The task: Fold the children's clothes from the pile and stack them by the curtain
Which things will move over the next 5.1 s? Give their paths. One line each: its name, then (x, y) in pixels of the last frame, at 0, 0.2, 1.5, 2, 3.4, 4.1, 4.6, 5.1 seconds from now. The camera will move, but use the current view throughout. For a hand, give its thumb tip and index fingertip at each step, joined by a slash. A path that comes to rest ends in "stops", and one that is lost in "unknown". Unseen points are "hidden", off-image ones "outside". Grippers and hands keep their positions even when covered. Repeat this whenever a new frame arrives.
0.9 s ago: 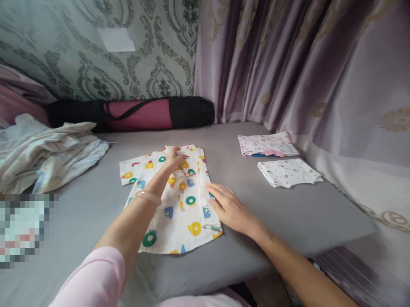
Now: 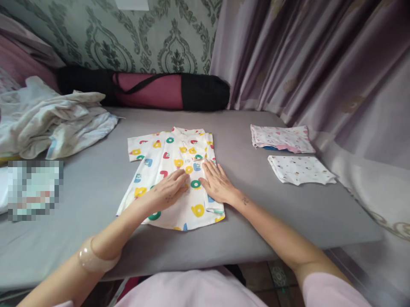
right hand: (199, 181)/(202, 166) (199, 196)/(200, 177) (186, 142)/(189, 134) (178, 140)/(182, 135) (199, 163)/(203, 152) (181, 204)/(181, 210) (126, 155)/(130, 152) (133, 148)/(133, 150)

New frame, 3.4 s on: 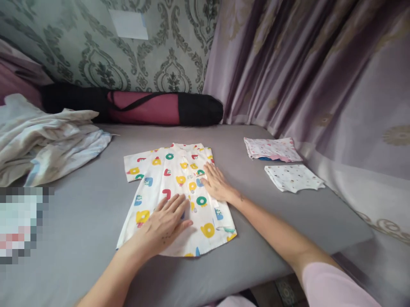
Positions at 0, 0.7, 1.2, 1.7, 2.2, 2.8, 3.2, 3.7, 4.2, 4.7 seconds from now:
white child's shirt with colorful letters: (176, 192) (176, 194) (175, 196) (176, 195) (190, 197) (192, 194) stops
left hand: (189, 222)/(190, 201) (142, 204)/(136, 210) (141, 202)/(134, 214) (141, 206)/(135, 215) (160, 201)/(158, 205) (163, 196)/(165, 199) (181, 235)/(176, 231) (174, 231)/(176, 234) (174, 207)/(176, 213) (181, 225)/(181, 198)
right hand: (202, 178)/(204, 165) (194, 225)/(192, 231) (123, 175)/(127, 171) (130, 166)/(130, 168) (167, 152)/(166, 151) (194, 160)/(194, 155) (190, 165)/(190, 157) (191, 166)/(188, 162) (189, 159)/(186, 158) (163, 157)/(165, 148)

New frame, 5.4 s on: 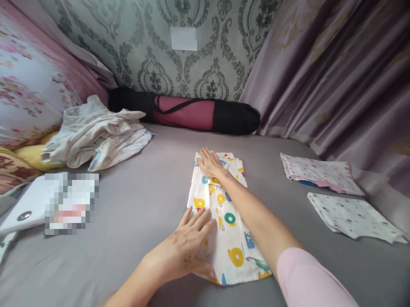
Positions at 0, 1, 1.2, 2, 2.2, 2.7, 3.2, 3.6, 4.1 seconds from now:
left hand: (221, 279)/(218, 223) (180, 188)/(180, 187) (179, 186)/(178, 185) (184, 191)/(182, 187) (186, 192)/(184, 190) (196, 203)/(196, 201) (222, 236)/(217, 209) (213, 280)/(219, 235) (184, 269)/(193, 257)
right hand: (197, 159)/(200, 151) (188, 177)/(193, 163) (181, 191)/(188, 174) (185, 205)/(181, 191) (205, 172)/(204, 163) (218, 168)/(219, 159) (230, 222)/(232, 199) (249, 289)/(238, 245) (268, 279)/(256, 264)

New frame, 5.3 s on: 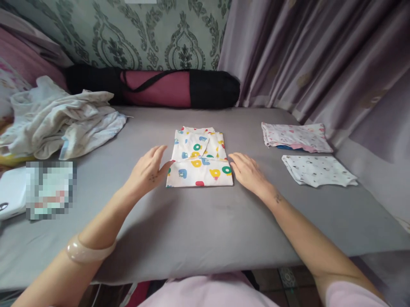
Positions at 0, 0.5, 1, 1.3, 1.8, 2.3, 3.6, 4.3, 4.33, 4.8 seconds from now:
left hand: (172, 162)/(168, 146) (179, 183)/(186, 173) (172, 180)/(179, 172) (171, 180)/(178, 171) (166, 175)/(173, 168) (159, 171)/(164, 166) (183, 185)/(187, 183) (172, 180)/(182, 166) (170, 179)/(181, 166) (167, 186)/(183, 175)
right hand: (232, 163)/(227, 157) (209, 182)/(202, 167) (198, 169)/(191, 162) (188, 168)/(186, 155) (175, 170)/(173, 159) (165, 176)/(164, 162) (206, 180)/(206, 162) (229, 172)/(216, 162) (230, 172)/(216, 162) (236, 178)/(220, 173)

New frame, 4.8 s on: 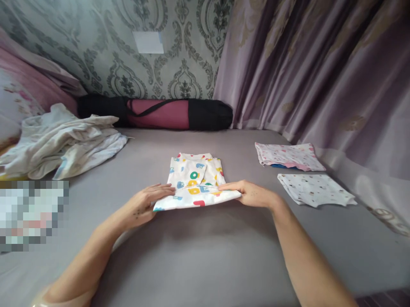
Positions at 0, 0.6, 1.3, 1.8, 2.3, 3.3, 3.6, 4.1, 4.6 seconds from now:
left hand: (160, 208)/(177, 196) (170, 194)/(173, 197) (171, 177)/(169, 184) (171, 176)/(169, 179) (170, 176)/(170, 179) (167, 189)/(162, 180) (187, 179)/(190, 172) (192, 179)/(187, 170) (183, 181)/(178, 170)
right hand: (232, 198)/(216, 193) (224, 189)/(224, 194) (220, 173)/(221, 179) (223, 173)/(223, 177) (225, 172)/(225, 175) (226, 191)/(227, 184) (203, 177)/(197, 170) (197, 179)/(200, 169) (210, 177)/(212, 168)

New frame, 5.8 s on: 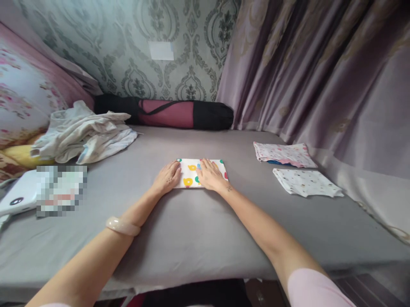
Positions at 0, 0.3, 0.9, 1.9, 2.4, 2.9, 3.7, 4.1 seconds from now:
white child's shirt with colorful letters: (201, 173) (201, 173) (201, 173) (201, 173) (201, 173) (201, 173) (200, 172) (201, 154)
left hand: (180, 169)/(180, 164) (178, 168)/(180, 162) (171, 165)/(174, 159) (189, 175)/(192, 167) (199, 169)/(199, 161) (185, 163)/(180, 160) (184, 160)/(179, 161) (178, 150)/(172, 142)
right hand: (197, 168)/(201, 161) (190, 169)/(195, 161) (182, 169)/(187, 160) (197, 167)/(200, 159) (206, 164)/(210, 155) (219, 162)/(221, 160) (219, 162)/(221, 162) (226, 154)/(229, 145)

